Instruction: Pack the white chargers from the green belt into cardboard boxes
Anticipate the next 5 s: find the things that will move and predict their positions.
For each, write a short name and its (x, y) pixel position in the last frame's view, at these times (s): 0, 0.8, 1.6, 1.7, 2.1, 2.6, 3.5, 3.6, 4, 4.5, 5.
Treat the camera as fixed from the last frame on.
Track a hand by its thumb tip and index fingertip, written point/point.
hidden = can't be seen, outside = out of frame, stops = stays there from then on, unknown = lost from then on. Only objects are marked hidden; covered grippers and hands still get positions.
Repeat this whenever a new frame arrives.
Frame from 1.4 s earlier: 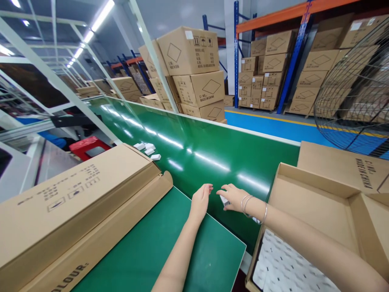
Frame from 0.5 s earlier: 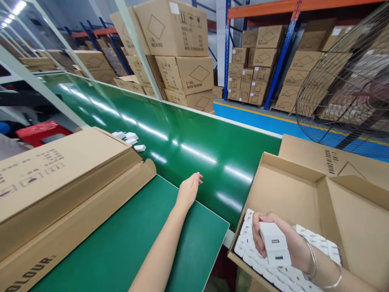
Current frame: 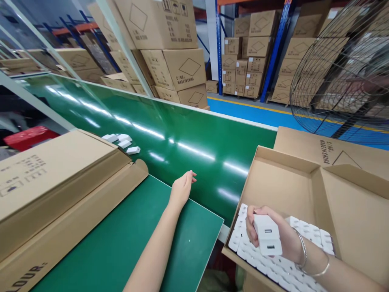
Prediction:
left hand: (191, 172)/(197, 177) (201, 173)/(206, 178) (202, 175)/(206, 179) stops
right hand: (253, 210)/(253, 223) (267, 210)/(275, 217) (254, 198)/(256, 209) (247, 199)/(253, 211) (242, 205)/(245, 213) (241, 204)/(249, 217) (248, 207)/(245, 212) (250, 207)/(245, 212) (253, 217)/(244, 212) stops

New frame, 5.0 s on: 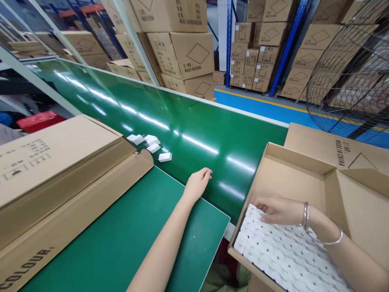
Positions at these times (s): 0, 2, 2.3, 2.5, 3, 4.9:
pair of white chargers: (165, 157) hidden (175, 153) (212, 155) (301, 213) hidden
right hand: (263, 219)/(254, 213) (259, 194)/(255, 211) (257, 191)/(253, 206) (258, 185)/(254, 200) (254, 189)/(251, 203) unknown

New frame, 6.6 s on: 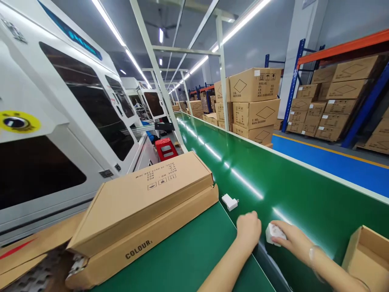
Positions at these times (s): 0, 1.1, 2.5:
pair of white chargers: (275, 234) outside hidden
pair of white chargers: (229, 202) (233, 209) outside
left hand: (253, 217)/(256, 219) (229, 203)/(231, 201) outside
right hand: (274, 237)/(269, 225) outside outside

